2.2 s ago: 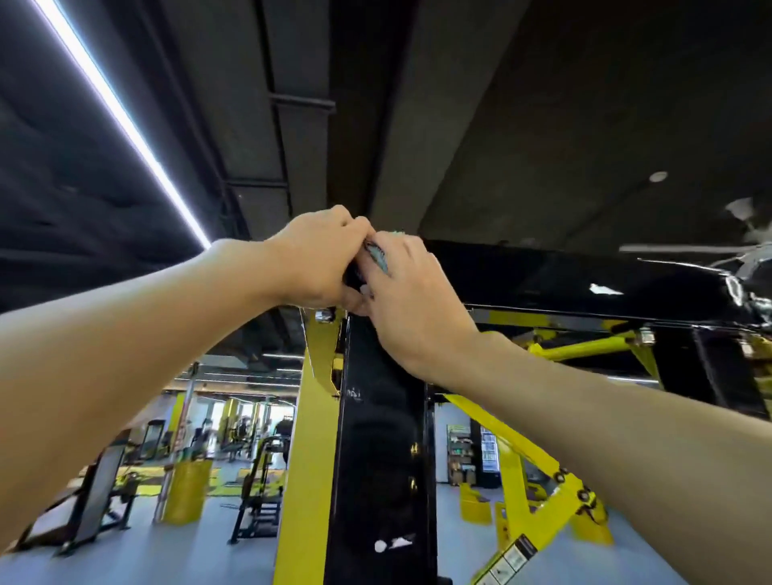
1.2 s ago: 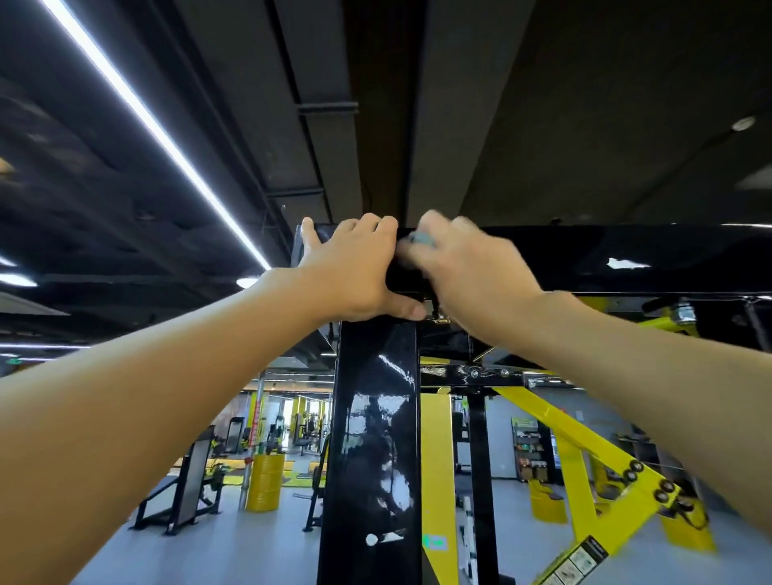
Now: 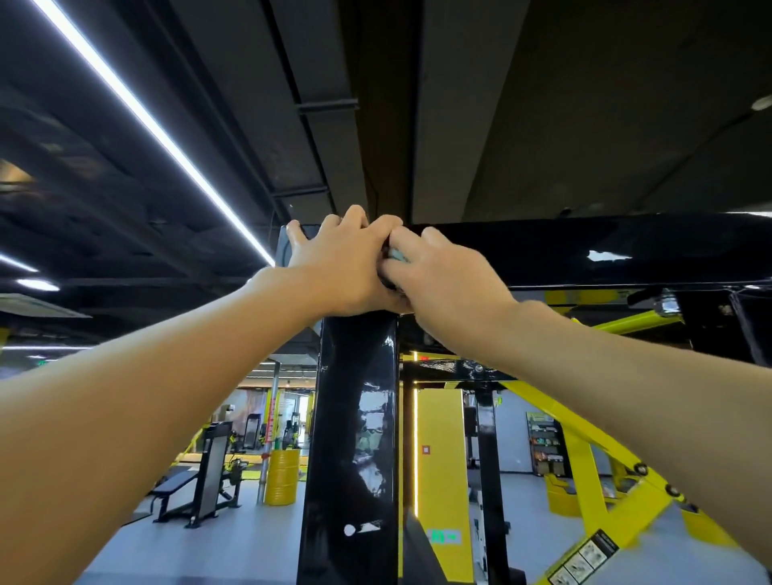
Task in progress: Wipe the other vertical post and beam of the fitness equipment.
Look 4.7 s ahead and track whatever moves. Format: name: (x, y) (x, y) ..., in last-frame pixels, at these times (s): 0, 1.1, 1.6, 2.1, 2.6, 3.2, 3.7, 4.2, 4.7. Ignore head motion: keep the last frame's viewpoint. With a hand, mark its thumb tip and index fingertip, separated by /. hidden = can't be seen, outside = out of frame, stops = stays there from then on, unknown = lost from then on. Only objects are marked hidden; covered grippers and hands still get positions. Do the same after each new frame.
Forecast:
teal and gray cleaning cloth: (397, 256) (512, 214) (529, 234) (518, 236) (528, 256) (571, 254) (611, 222) (637, 241) (734, 272)
left hand: (419, 301)/(404, 223) (483, 295)/(459, 220) (501, 296)/(478, 221) (510, 297)/(486, 214) (528, 295)/(497, 216) (543, 298)/(514, 209) (539, 300)/(514, 210) (549, 296)/(518, 208) (648, 219)/(653, 232)
right hand: (415, 307)/(388, 273) (503, 249)/(503, 219) (529, 277)/(521, 250) (520, 274)/(515, 246) (531, 301)/(523, 270) (580, 317)/(572, 281) (609, 257)/(601, 234) (623, 281)/(608, 248) (734, 269)/(739, 243)

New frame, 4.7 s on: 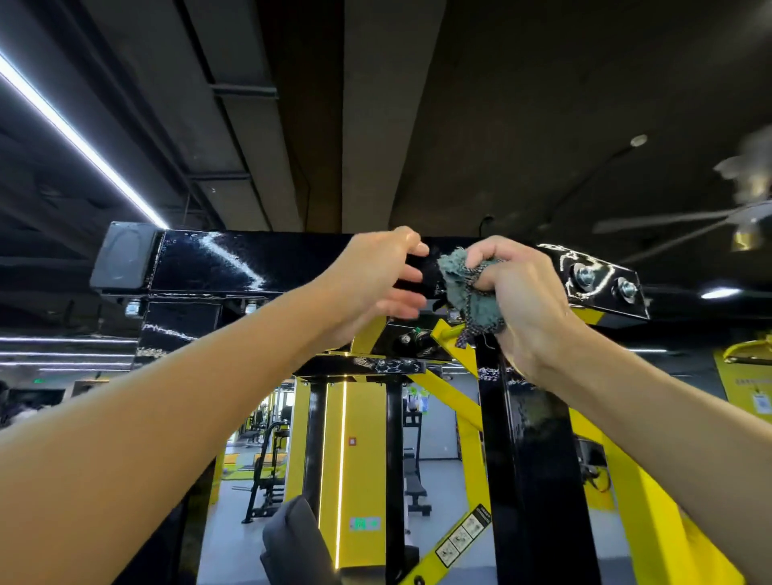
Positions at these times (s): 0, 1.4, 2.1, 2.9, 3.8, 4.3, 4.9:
teal and gray cleaning cloth: (469, 292) (421, 236) (415, 260) (449, 244) (508, 247) (526, 264) (574, 291)
left hand: (416, 245)/(430, 255) (391, 303)/(383, 239) (393, 300)/(381, 228) (418, 306)/(395, 225) (492, 311)/(461, 231) (537, 316)/(497, 232) (544, 314)/(517, 232)
right hand: (479, 289)/(462, 270) (417, 245)/(408, 230) (425, 276)/(417, 259) (467, 257)/(445, 239) (523, 264)/(501, 249) (537, 283)/(523, 264) (587, 324)/(567, 294)

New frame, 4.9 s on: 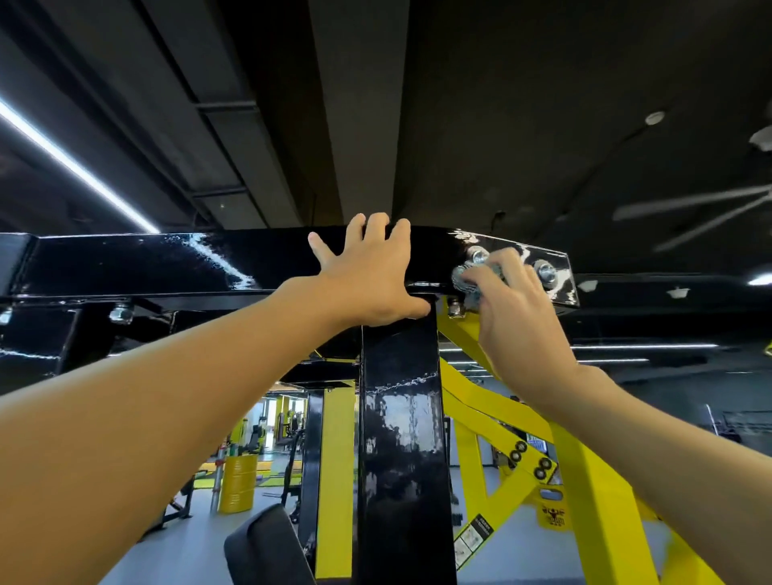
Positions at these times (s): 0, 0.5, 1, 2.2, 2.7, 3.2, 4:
teal and gray cleaning cloth: (473, 277) (472, 234) (502, 258) (521, 236) (444, 336) (40, 325) (4, 345)
left hand: (430, 304)/(404, 216) (457, 302)/(426, 222) (512, 293)/(489, 240) (498, 297)/(488, 220) (426, 281)/(450, 270) (23, 319)/(37, 341) (2, 403)/(17, 366)
right hand: (490, 313)/(465, 280) (491, 252)/(464, 232) (508, 272)/(499, 260) (522, 258)/(522, 247) (439, 328)/(427, 330) (22, 339)/(12, 296) (58, 362)/(33, 352)

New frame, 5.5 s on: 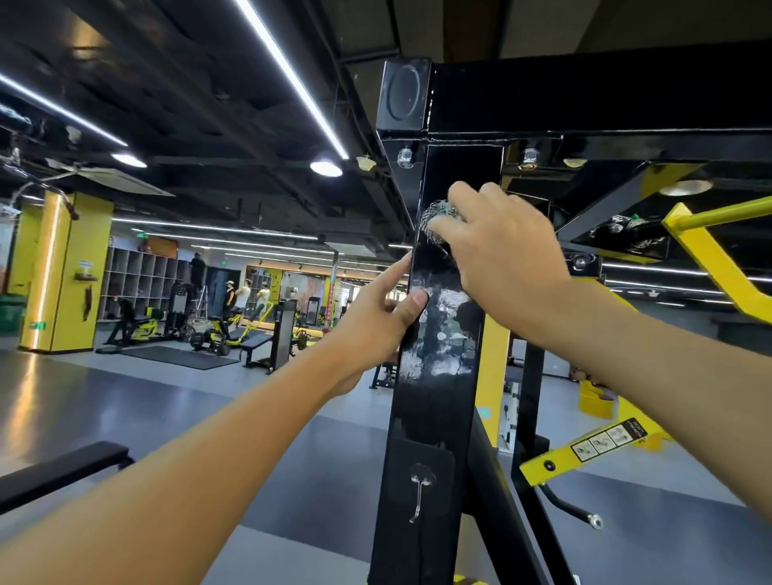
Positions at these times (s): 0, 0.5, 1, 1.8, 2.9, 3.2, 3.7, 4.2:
teal and gray cleaning cloth: (439, 222) (453, 258) (421, 294) (438, 273) (431, 299) (443, 314) (436, 312) (424, 340)
left hand: (422, 289)/(418, 249) (420, 302)/(417, 259) (415, 313)/(407, 270) (407, 336)/(410, 292) (402, 364)/(417, 319) (405, 368)/(411, 315) (404, 377)/(410, 323) (405, 383)/(415, 336)
right hand: (477, 249)/(453, 244) (502, 274)/(477, 273) (440, 319)/(441, 311) (477, 303)/(454, 292) (476, 333)/(452, 322) (489, 349)/(463, 339) (478, 343)/(454, 333) (461, 357)/(439, 354)

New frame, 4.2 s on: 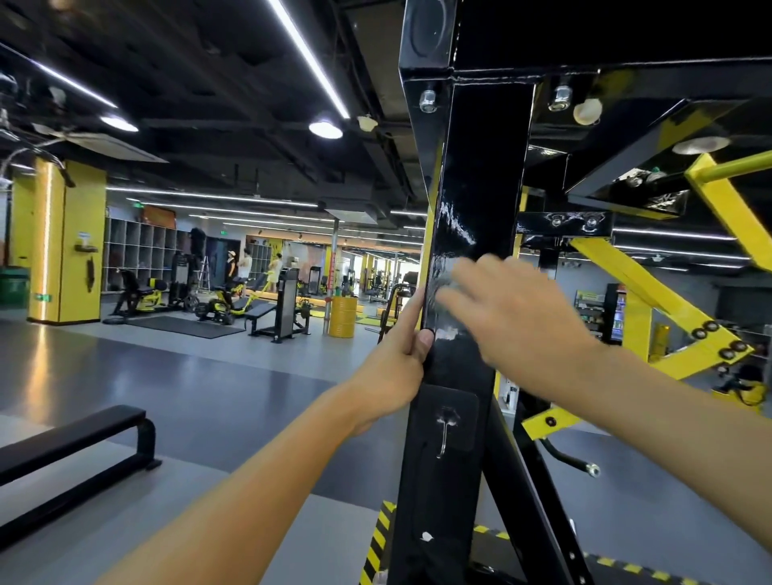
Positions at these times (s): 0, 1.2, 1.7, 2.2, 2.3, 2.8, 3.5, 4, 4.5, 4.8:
teal and gray cleaning cloth: (449, 289) (482, 324) (441, 301) (423, 343) (430, 353) (482, 322) (467, 451) (414, 483) (440, 500) (443, 507)
left hand: (429, 333)/(438, 287) (455, 301)/(485, 305) (396, 325)/(416, 293) (415, 374)/(437, 347) (413, 378)/(432, 332) (418, 389)/(425, 351) (414, 417)/(422, 373) (402, 476)/(419, 411) (407, 542)/(415, 437) (411, 559)/(409, 444)
right hand: (487, 304)/(464, 302) (471, 308)/(474, 275) (463, 322)/(441, 297) (441, 361)/(423, 350) (441, 366)/(427, 348) (525, 341)/(491, 317) (488, 447)/(472, 437) (430, 476)/(425, 479) (460, 495)/(450, 490) (467, 499)/(451, 492)

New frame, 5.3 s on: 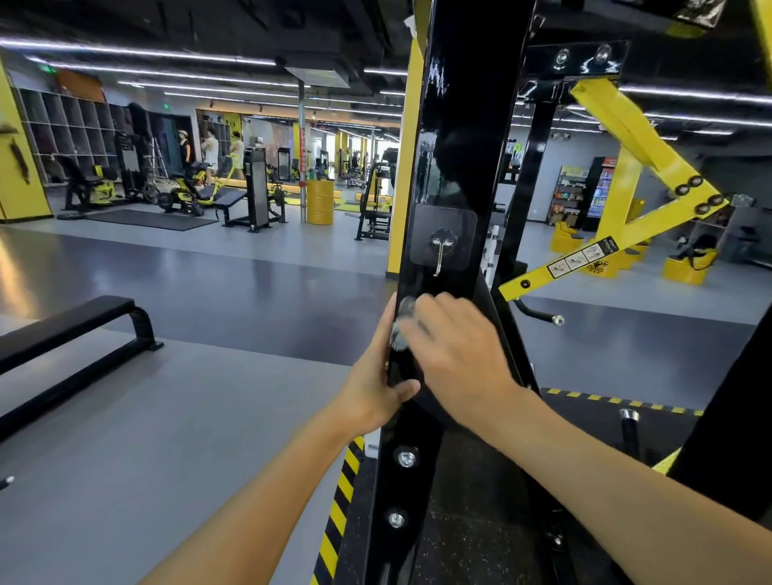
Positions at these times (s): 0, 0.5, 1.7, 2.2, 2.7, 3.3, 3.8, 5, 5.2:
teal and gray cleaning cloth: (404, 323) (430, 333) (438, 394) (456, 432) (427, 344) (398, 385) (424, 424) (384, 443) (404, 427)
left hand: (415, 379)/(399, 301) (412, 384)/(396, 296) (383, 416)/(396, 396) (465, 445)/(444, 374) (428, 356)/(422, 334) (398, 392)/(396, 371) (411, 437)/(422, 413) (371, 445)/(393, 434) (380, 430)/(413, 420)
right hand: (426, 325)/(418, 331) (450, 330)/(439, 334) (452, 410)/(436, 398) (459, 383)/(405, 397) (473, 382)/(455, 349) (447, 385)/(428, 353) (447, 384)/(424, 365) (434, 476)/(444, 439) (433, 476)/(442, 441)

